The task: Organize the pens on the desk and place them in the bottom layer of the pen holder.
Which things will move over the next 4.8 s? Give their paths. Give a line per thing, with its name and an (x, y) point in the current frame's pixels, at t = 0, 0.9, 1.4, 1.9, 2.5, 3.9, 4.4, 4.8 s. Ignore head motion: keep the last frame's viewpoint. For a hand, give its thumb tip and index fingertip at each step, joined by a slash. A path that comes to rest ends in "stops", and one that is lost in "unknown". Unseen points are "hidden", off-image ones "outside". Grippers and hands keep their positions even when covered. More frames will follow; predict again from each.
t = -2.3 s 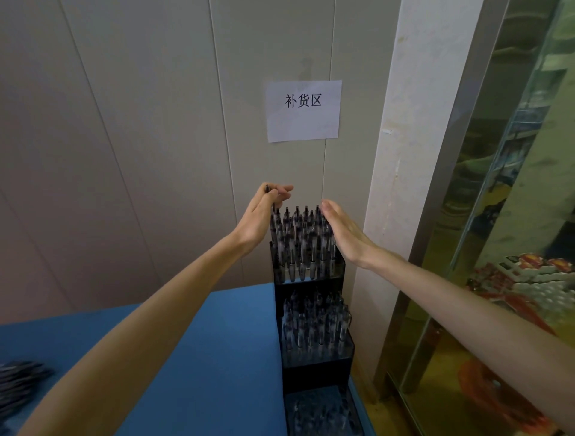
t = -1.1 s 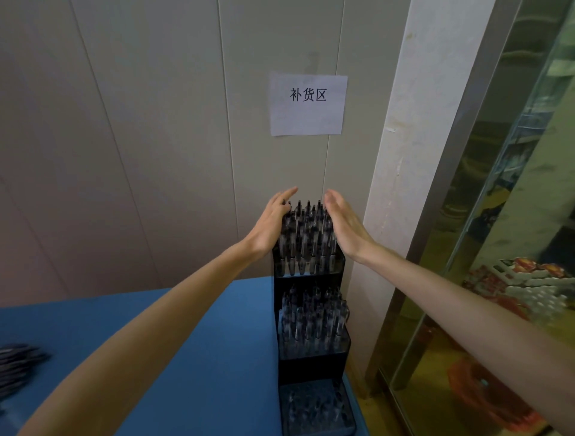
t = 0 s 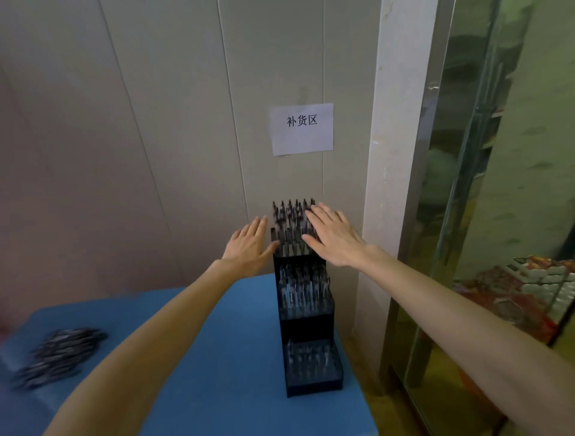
bunch of black gel pens: hidden hidden hidden hidden (25, 368) (38, 375) (46, 373) (50, 375)
bunch of black gel pens: hidden hidden hidden (15, 385) (28, 384) (33, 392) (35, 393) (41, 390)
left hand: (278, 240)/(264, 216) outside outside outside outside (17, 385)/(28, 376) (45, 374)/(50, 370) (32, 378)/(49, 369)
right hand: (304, 234)/(308, 208) (135, 420)/(144, 369) outside/(58, 392) (21, 390)/(30, 369) (27, 391)/(43, 374) (39, 396)/(56, 380) (38, 397)/(57, 380) (43, 393)/(64, 382)

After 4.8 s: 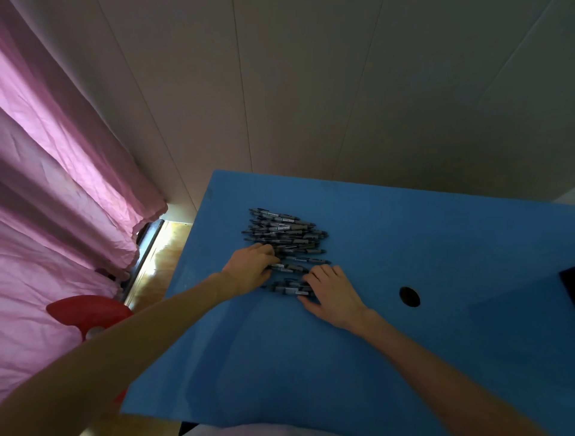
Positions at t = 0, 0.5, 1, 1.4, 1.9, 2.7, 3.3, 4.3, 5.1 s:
bunch of black gel pens: (286, 268) (261, 291) (257, 297) (255, 291) (258, 291) (256, 290) (267, 265) (393, 373) outside
bunch of black gel pens: (292, 289) (302, 314) (316, 309) (313, 293) (316, 314) (317, 304) (318, 292) outside outside
left hand: (269, 266)/(278, 258) (236, 288)/(252, 281) (216, 295)/(240, 287) (227, 289)/(245, 265) (256, 277)/(243, 254) (254, 275)/(223, 271) (270, 285)/(259, 274) (395, 353)/(406, 362) outside
right hand: (299, 295)/(306, 282) (309, 322)/(315, 313) (321, 314)/(333, 319) (312, 295)/(330, 301) (294, 293)/(304, 260) (305, 306)/(331, 291) (321, 298)/(330, 295) (549, 402)/(543, 408) outside

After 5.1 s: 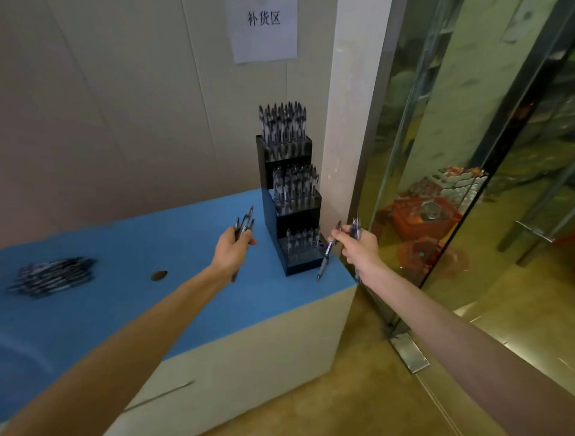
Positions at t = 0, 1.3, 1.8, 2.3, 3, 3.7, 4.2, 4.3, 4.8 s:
bunch of black gel pens: (243, 230) (275, 210) (275, 221) (279, 231) (264, 225) (270, 226) stops
bunch of black gel pens: (341, 244) (333, 227) (330, 227) (332, 228) (350, 205) (342, 201) (337, 205) (336, 205) (329, 214)
left hand: (246, 230)/(250, 238) (282, 212)/(277, 220) (282, 223)/(278, 227) (279, 238)/(280, 238) (263, 223)/(269, 233) (272, 224)/(273, 231) (274, 223)/(275, 225) (275, 222)/(275, 224) (279, 223)/(280, 224)
right hand: (334, 231)/(336, 230) (324, 232)/(324, 228) (321, 233)/(323, 231) (325, 231)/(321, 225) (342, 194)/(343, 203) (336, 197)/(330, 203) (329, 200)/(324, 200) (331, 197)/(324, 199) (325, 210)/(318, 212)

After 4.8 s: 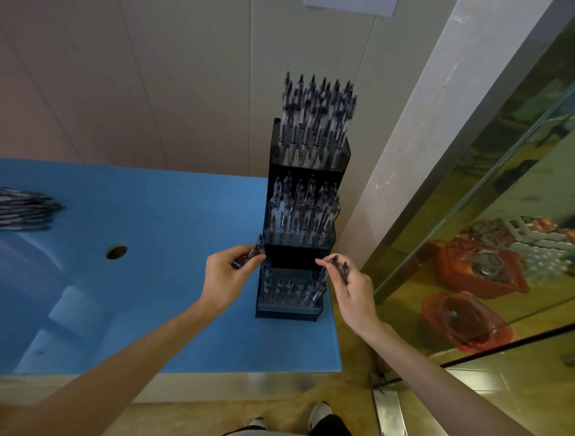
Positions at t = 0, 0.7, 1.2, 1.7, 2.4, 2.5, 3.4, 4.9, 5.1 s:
bunch of black gel pens: (252, 253) (254, 258) (256, 263) (232, 254) (296, 237) (301, 246) (296, 261) hidden hidden
bunch of black gel pens: (337, 268) (327, 277) (325, 274) (350, 260) (317, 252) (318, 256) (310, 264) hidden hidden
left hand: (261, 255)/(263, 255) (264, 259)/(263, 256) (262, 264)/(261, 262) (245, 248)/(245, 253) (306, 234)/(303, 221) (305, 241)/(304, 228) (299, 259)/(302, 249) (263, 313)/(251, 263) (185, 330)/(170, 281)
right hand: (332, 262)/(323, 256) (321, 271)/(311, 275) (319, 265)/(311, 275) (346, 243)/(337, 255) (323, 247)/(327, 236) (322, 250)/(325, 240) (312, 257)/(309, 250) (291, 298)/(302, 257) (241, 328)/(249, 277)

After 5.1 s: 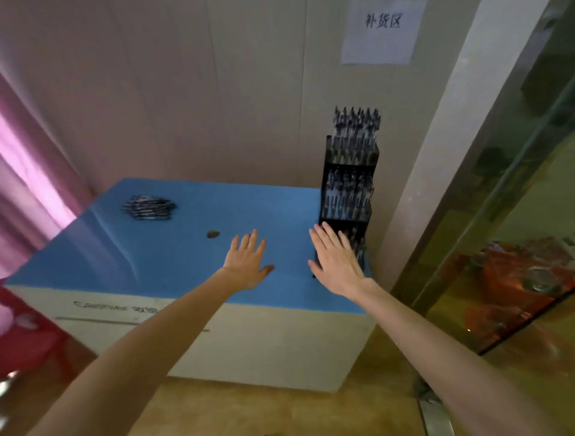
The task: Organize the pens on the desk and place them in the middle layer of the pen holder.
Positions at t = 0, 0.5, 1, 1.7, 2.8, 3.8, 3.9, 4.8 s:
bunch of black gel pens: hidden hidden hidden hidden (144, 214) (146, 219) (145, 220) (113, 233)
bunch of black gel pens: hidden hidden hidden (136, 219) (142, 228) (141, 226) (143, 224) (148, 225)
left hand: (272, 263)/(262, 235) (139, 251)/(125, 233) (96, 241)/(90, 227) (110, 221)/(114, 215) (135, 216)/(136, 212) (128, 221)/(136, 213) (126, 223)/(135, 215) (107, 221)/(105, 210)
right hand: (310, 257)/(314, 226) (192, 245)/(195, 216) (150, 230)/(151, 210) (142, 221)/(139, 211) (143, 228)/(152, 224) (139, 226)/(151, 225) (140, 224)/(152, 223) (135, 226)/(160, 219)

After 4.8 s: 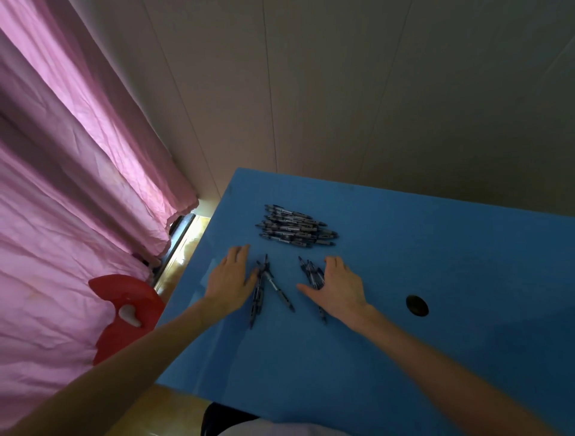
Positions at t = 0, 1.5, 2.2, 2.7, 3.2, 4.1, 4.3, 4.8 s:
bunch of black gel pens: (265, 288) (304, 290) outside outside outside outside outside outside
bunch of black gel pens: (314, 279) (365, 310) outside outside outside outside outside outside
left hand: (256, 269)/(247, 245) (311, 284)/(314, 290) outside outside outside outside outside outside
right hand: (299, 284)/(327, 266) (363, 292)/(359, 301) outside outside outside outside outside outside

